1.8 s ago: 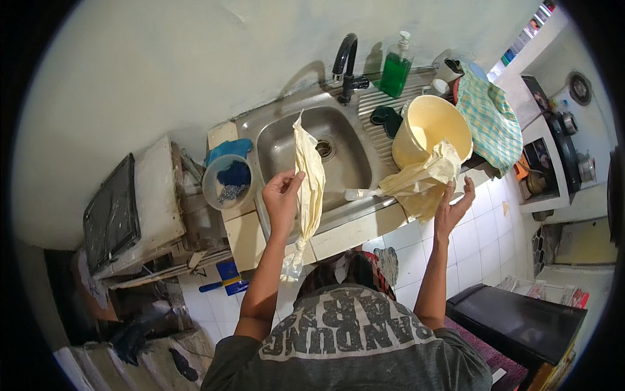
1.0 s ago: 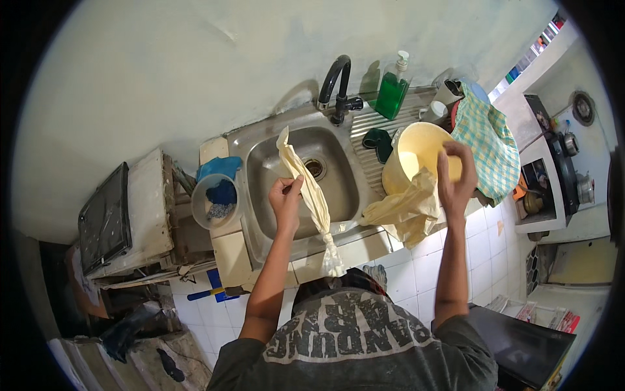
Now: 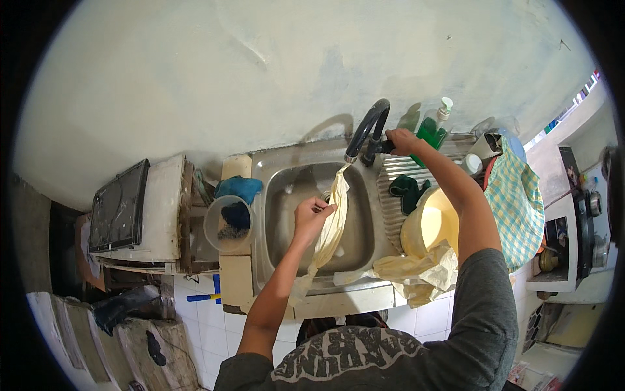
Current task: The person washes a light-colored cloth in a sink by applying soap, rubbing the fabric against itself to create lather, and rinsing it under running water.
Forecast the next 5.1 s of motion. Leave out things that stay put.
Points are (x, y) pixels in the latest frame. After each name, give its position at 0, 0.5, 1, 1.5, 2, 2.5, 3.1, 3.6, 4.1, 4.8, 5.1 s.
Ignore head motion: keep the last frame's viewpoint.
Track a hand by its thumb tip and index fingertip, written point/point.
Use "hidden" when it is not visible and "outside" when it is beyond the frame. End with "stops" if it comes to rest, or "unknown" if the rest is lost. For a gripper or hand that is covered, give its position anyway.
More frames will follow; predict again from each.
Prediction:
cream knotted cloth: (333, 223) (335, 221) (335, 221) (333, 221) (332, 221) (329, 210) stops
right hand: (394, 151)/(391, 138) (394, 152)/(391, 139) (395, 151)/(392, 140) (394, 153)/(395, 140) (372, 175)/(373, 171) (367, 161)/(368, 160) (372, 169)/(373, 166) stops

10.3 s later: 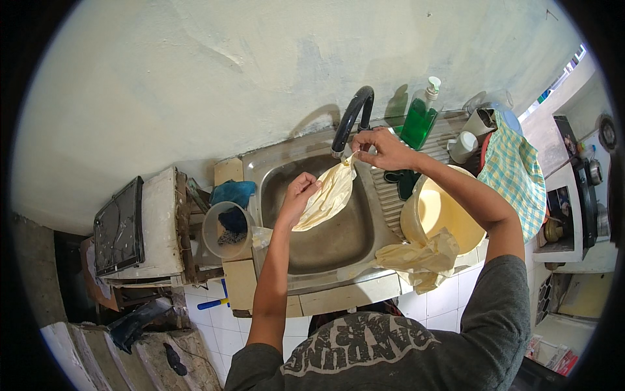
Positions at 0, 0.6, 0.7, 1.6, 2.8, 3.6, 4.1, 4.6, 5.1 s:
cream knotted cloth: (327, 197) (327, 197) (327, 197) (326, 197) (325, 196) (327, 195) (324, 198) (304, 220) (305, 225)
left hand: (320, 183)/(317, 186) (319, 182)/(316, 185) (319, 182)/(316, 185) (319, 183)/(316, 186) (318, 181)/(315, 184) (320, 180)/(317, 183) (316, 184)/(313, 187) (294, 210)/(290, 213) (292, 215)/(289, 218)
right hand: (361, 155)/(360, 150) (361, 154)/(360, 150) (361, 154)/(360, 149) (359, 154)/(359, 150) (358, 152)/(357, 147) (360, 153)/(360, 148) (355, 154)/(357, 150) (336, 175)/(342, 179) (334, 178)/(341, 179)

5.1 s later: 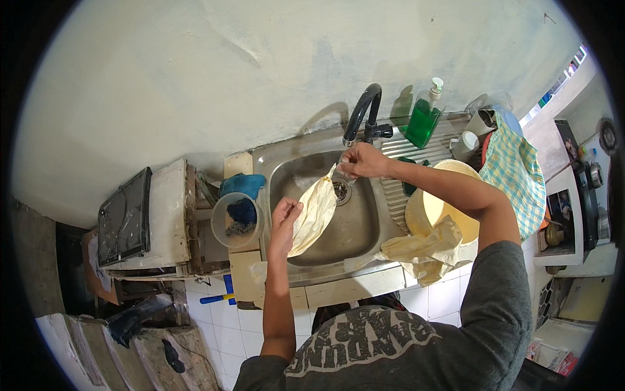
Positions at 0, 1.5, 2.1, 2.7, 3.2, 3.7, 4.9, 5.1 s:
cream knotted cloth: (314, 214) (328, 196) (335, 194) stops
left hand: (302, 204)/(299, 207) (318, 183)/(315, 186) (326, 181)/(322, 184) stops
right hand: (343, 171)/(349, 172) (350, 159)/(358, 162) (358, 154)/(356, 143) (366, 157)/(369, 154) (362, 172)/(366, 170) (375, 161)/(377, 151) (388, 136)/(384, 126) (388, 137)/(383, 127)

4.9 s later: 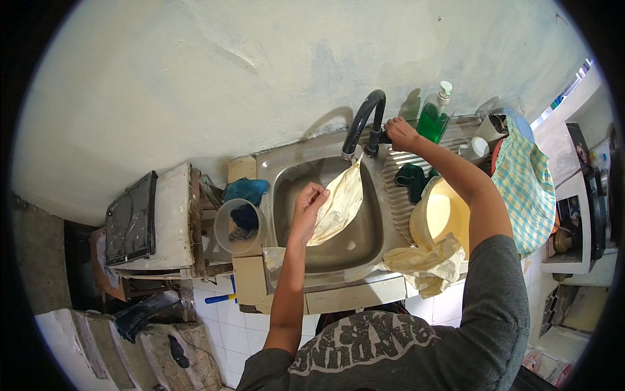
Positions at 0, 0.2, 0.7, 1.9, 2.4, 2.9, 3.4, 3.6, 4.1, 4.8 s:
cream knotted cloth: (338, 204) (338, 203) (338, 203) (326, 222) (311, 242) (289, 253) (317, 228) (326, 220) (308, 213) (317, 208)
left hand: (329, 194)/(325, 196) (328, 192)/(325, 195) (327, 192)/(324, 196) (316, 199)/(313, 202) (303, 220)/(302, 223) (287, 207)/(311, 209) (305, 196)/(326, 194) (310, 190)/(331, 188) (300, 178)/(319, 177) (308, 191)/(329, 189)
right hand: (394, 141)/(390, 130) (394, 142)/(389, 131) (394, 143)/(390, 131) (335, 190)/(342, 178) (314, 200)/(317, 204) (280, 198)/(285, 208) (317, 191)/(325, 189) (319, 184)/(326, 184) (314, 173)/(310, 189) (316, 192)/(322, 186)

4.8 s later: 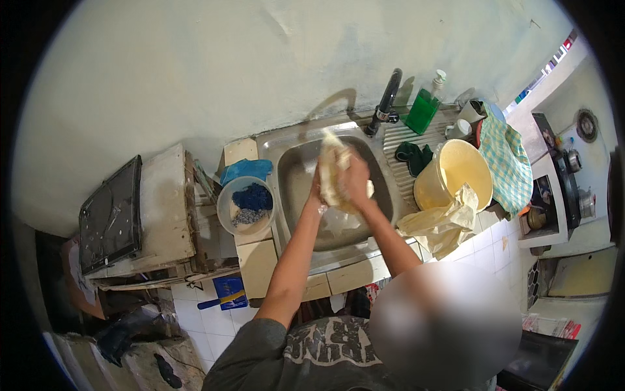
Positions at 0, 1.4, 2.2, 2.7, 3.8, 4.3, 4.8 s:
cream knotted cloth: (335, 179) (348, 178) (343, 182) (343, 184) (334, 191) (341, 184) (346, 180)
left hand: (325, 162)/(342, 162) (332, 167)/(340, 163) (335, 170)/(343, 170) (307, 153)/(318, 154) (310, 171)/(329, 168) (302, 156)/(317, 150) (301, 150)/(319, 151)
right hand: (338, 160)/(340, 156) (346, 171)/(347, 177) (344, 162)/(346, 170) (372, 152)/(366, 167) (362, 161)/(354, 175) (390, 170)/(380, 180) (396, 170)/(389, 171)

